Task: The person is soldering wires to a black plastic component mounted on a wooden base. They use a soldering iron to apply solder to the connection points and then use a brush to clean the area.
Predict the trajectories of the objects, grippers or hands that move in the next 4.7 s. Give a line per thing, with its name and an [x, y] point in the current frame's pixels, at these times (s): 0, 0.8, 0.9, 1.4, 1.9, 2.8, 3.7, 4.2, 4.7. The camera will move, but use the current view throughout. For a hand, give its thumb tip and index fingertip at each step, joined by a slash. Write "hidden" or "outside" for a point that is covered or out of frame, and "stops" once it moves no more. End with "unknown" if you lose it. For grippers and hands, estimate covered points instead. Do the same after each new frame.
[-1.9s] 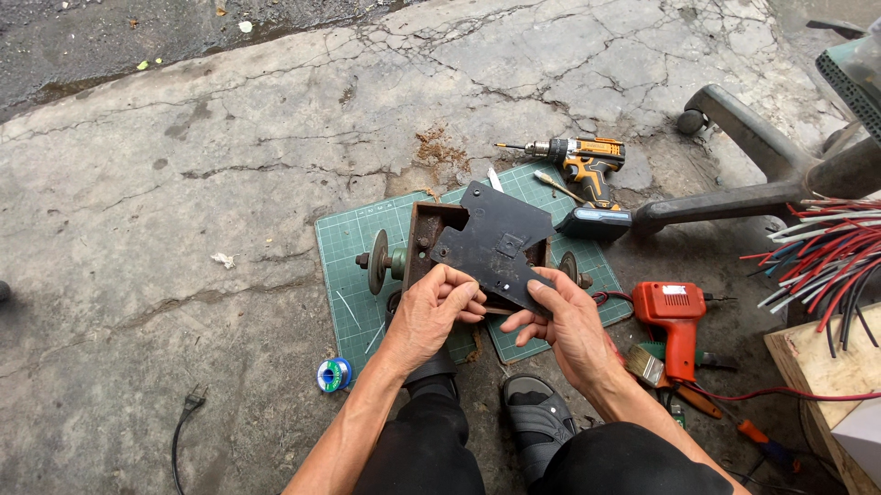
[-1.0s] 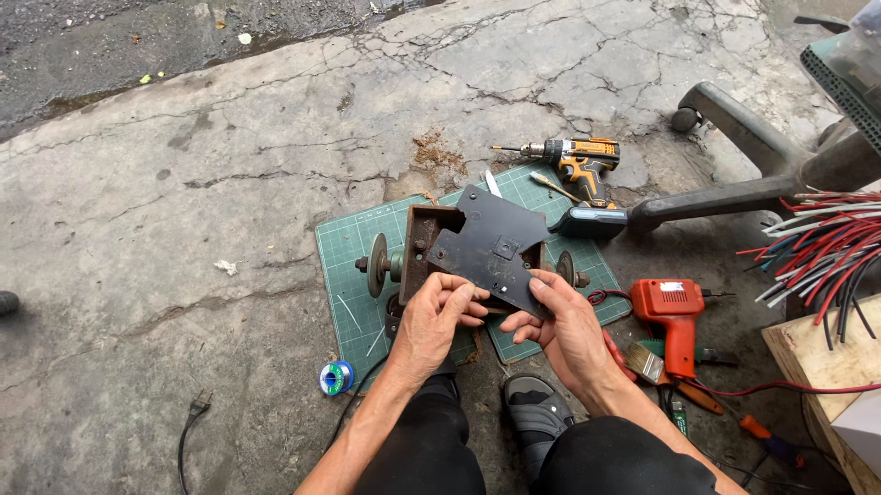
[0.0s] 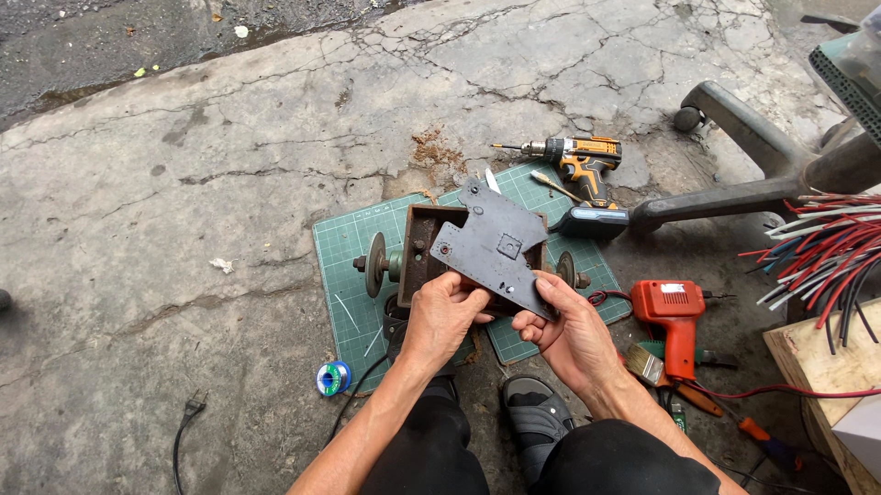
black notched plastic plate: [493, 245] [494, 243] [493, 243] [488, 245] [481, 249] [473, 252] [466, 251] stops
right hand: [540, 283]/[528, 276] [541, 283]/[527, 275] [541, 282]/[527, 274] [536, 284]/[524, 276] [533, 285]/[519, 274] [503, 316]/[504, 265] [504, 317]/[502, 284] [502, 317]/[498, 286] [499, 318]/[496, 287]

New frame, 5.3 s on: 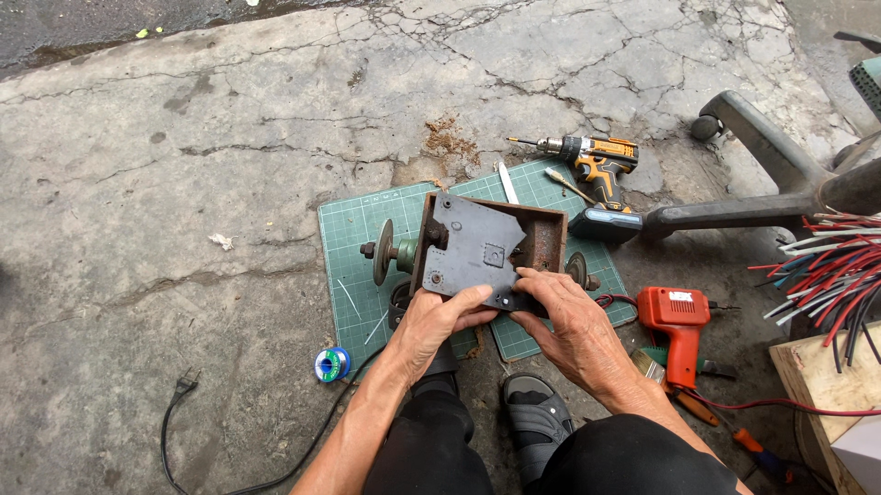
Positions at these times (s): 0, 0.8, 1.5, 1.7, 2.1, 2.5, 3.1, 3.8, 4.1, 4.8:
left hand: [490, 291]/[481, 264] [497, 285]/[491, 264] [500, 284]/[491, 265] [501, 284]/[490, 262] [496, 285]/[483, 265] [498, 308]/[500, 285] [478, 314]/[478, 289] [484, 293]/[482, 279] [484, 293]/[483, 281] [487, 297]/[484, 290]
right hand: [514, 314]/[514, 286] [515, 305]/[508, 298] [514, 298]/[513, 301] [512, 316]/[517, 292] [517, 311]/[516, 294] [517, 311]/[516, 294] [516, 312]/[516, 297] [506, 298]/[508, 295] [506, 294]/[512, 297] [513, 301]/[514, 302]

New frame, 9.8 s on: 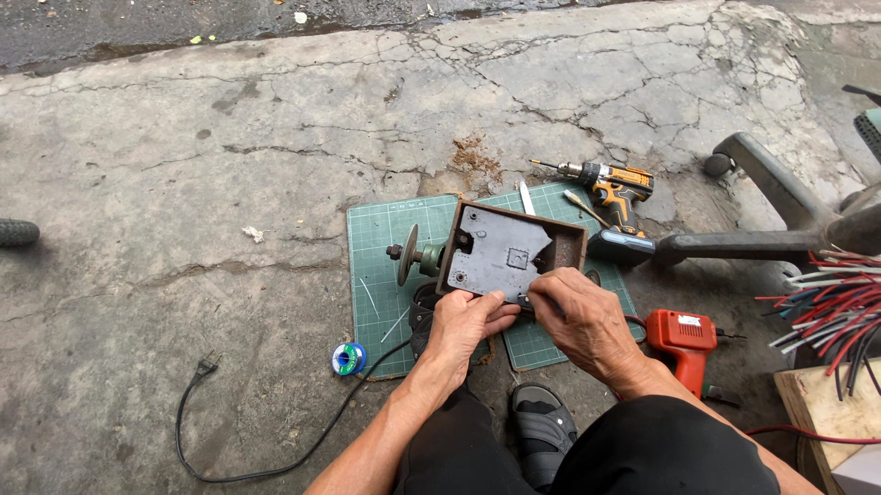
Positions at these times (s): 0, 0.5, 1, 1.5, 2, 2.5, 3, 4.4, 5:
left hand: [505, 296]/[497, 295] [469, 279]/[440, 258] [468, 276]/[444, 252] [479, 254]/[453, 246] [471, 252]/[455, 226] [477, 252]/[467, 238] [509, 305]/[516, 286] [511, 300]/[507, 301] [513, 299]/[508, 300]
right hand: [534, 299]/[531, 298] [536, 299]/[530, 294] [530, 297]/[529, 295] [520, 294]/[522, 292] [525, 296]/[525, 294] [530, 295]/[528, 296] [534, 290]/[529, 291] [582, 301]/[574, 290] [570, 309]/[569, 290]

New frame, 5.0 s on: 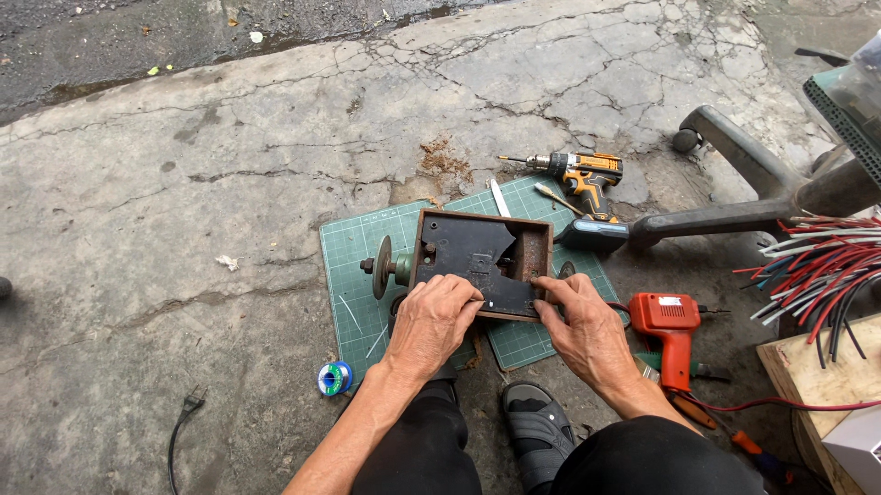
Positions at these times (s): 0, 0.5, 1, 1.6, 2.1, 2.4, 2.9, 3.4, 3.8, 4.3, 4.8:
left hand: [480, 302]/[475, 304] [483, 304]/[478, 306] [480, 305]/[475, 306] [480, 304]/[475, 306] [477, 302]/[471, 307] [477, 304]/[471, 309] [479, 299]/[472, 305] [493, 310]/[489, 303] [481, 301]/[469, 303] [455, 272]/[476, 272] [483, 312]/[487, 311]
right hand: [540, 305]/[537, 285] [513, 306]/[505, 291] [496, 306]/[501, 302] stops

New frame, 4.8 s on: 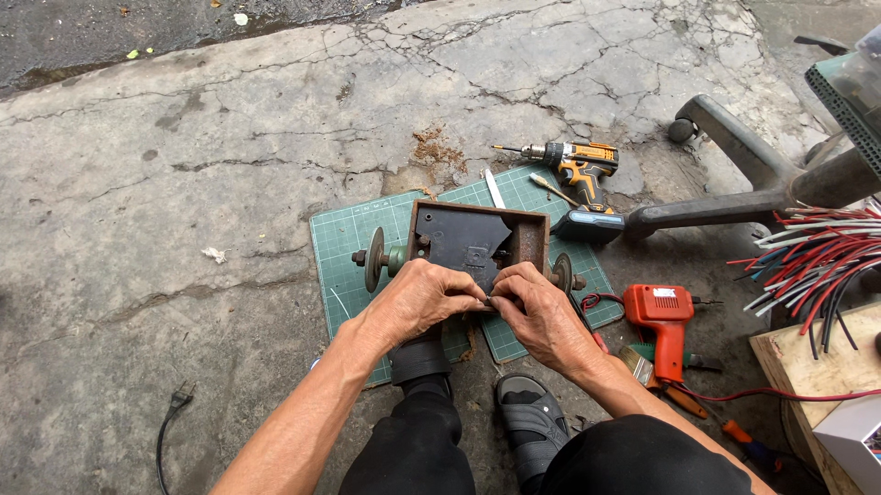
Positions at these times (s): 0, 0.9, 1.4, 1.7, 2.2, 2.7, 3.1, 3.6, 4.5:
short thin white wire: [486, 300] [463, 280] [464, 286] [462, 284] [460, 292] [460, 293] [460, 293] [461, 294] [474, 292]
left hand: [480, 306]/[483, 305] [467, 296]/[475, 277] [467, 295]/[476, 285] [474, 297]/[474, 280] [469, 300]/[467, 271] [463, 297]/[468, 270] [461, 299]/[467, 270] [462, 301]/[468, 272] [461, 270]/[460, 258]
right hand: [495, 300]/[494, 300] [496, 300]/[494, 300] [495, 300]/[494, 300] [495, 300]/[495, 301] [495, 299]/[495, 300] [494, 298]/[492, 298] [496, 297]/[491, 297] [496, 297]/[490, 294] [506, 268]/[502, 261]

